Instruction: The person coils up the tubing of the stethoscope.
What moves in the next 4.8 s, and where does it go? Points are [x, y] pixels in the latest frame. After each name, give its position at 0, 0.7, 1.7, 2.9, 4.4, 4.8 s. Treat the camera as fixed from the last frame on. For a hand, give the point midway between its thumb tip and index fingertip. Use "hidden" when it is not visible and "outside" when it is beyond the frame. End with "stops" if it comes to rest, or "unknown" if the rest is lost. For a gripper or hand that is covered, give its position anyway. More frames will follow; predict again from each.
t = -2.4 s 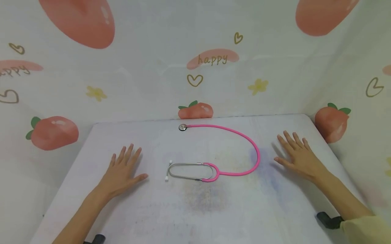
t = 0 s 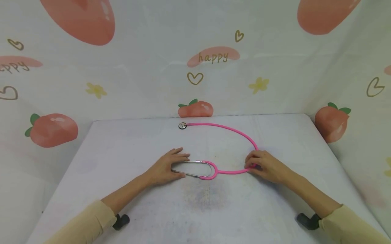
pink stethoscope: [216, 167] [214, 158] [215, 157] [214, 150] [209, 155] [204, 147]
left hand: [185, 170] [181, 162] [185, 162] [190, 164] [197, 162] [190, 156]
right hand: [247, 173] [246, 161] [238, 148] [215, 137] [198, 148] [207, 137]

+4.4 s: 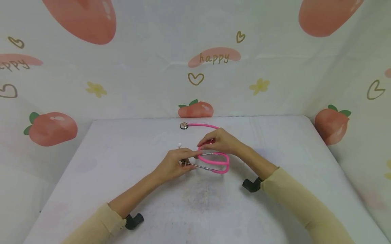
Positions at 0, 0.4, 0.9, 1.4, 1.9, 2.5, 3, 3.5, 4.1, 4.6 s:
pink stethoscope: [209, 156] [204, 148] [198, 134] [193, 132] [198, 138] [199, 142] [200, 146] [199, 148] stops
left hand: [197, 162] [190, 157] [176, 144] [171, 141] [172, 141] [177, 142] [181, 146] [182, 148] [186, 154] [189, 155]
right hand: [199, 148] [207, 138] [217, 133] [217, 140] [218, 150] [217, 157] [213, 162] [211, 159] [207, 149] [199, 143]

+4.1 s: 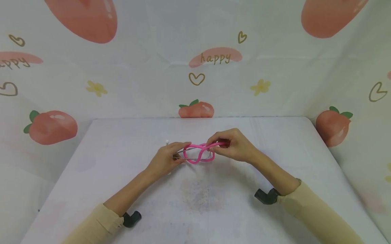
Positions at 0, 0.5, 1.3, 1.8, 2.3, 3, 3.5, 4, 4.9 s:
pink stethoscope: [200, 152] [200, 151] [203, 153] [205, 156] [205, 158] [208, 160] [204, 151] [199, 145] [197, 143]
left hand: [186, 154] [189, 155] [192, 159] [195, 162] [195, 165] [196, 166] [191, 158] [185, 152] [186, 149]
right hand: [207, 149] [199, 144] [198, 128] [197, 132] [197, 135] [202, 139] [207, 139] [221, 140] [222, 155]

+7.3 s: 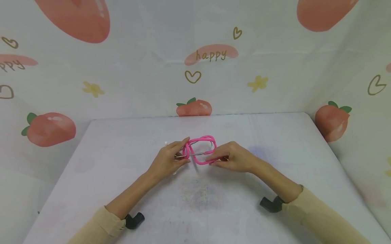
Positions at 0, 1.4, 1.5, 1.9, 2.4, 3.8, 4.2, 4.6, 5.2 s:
pink stethoscope: [197, 147] [199, 148] [199, 148] [201, 148] [203, 150] [196, 145] [195, 143] [193, 140] [191, 136]
left hand: [188, 152] [191, 155] [191, 156] [193, 158] [194, 160] [188, 155] [187, 152] [185, 148] [182, 143]
right hand: [207, 165] [199, 141] [199, 138] [202, 133] [202, 135] [207, 142] [203, 148] [200, 151] [200, 148]

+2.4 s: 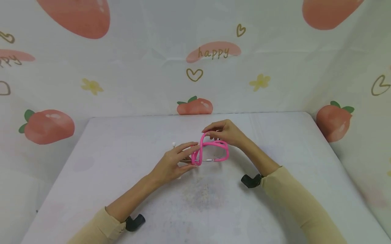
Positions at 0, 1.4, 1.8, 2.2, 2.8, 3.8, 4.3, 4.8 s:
pink stethoscope: [205, 149] [197, 145] [196, 142] [194, 139] [193, 135] [193, 135] stops
left hand: [195, 160] [190, 155] [188, 152] [186, 147] [183, 142] stops
right hand: [203, 134] [208, 141] [204, 147] [201, 151] [201, 148] [201, 150] [202, 151] [204, 147]

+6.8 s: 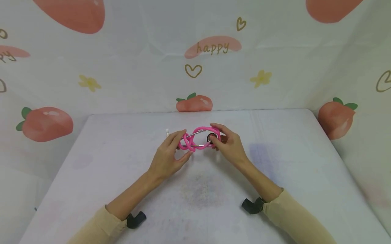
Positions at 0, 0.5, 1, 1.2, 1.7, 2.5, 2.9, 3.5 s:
pink stethoscope: [196, 140] [199, 140] [199, 141] [198, 141] [197, 143] [210, 143] [212, 142] [213, 143]
left hand: [187, 143] [191, 145] [190, 143] [191, 144] [189, 146] [195, 147] [197, 145] [193, 143]
right hand: [208, 132] [211, 134] [212, 135] [211, 136] [210, 145] [225, 144] [228, 144] [229, 145]

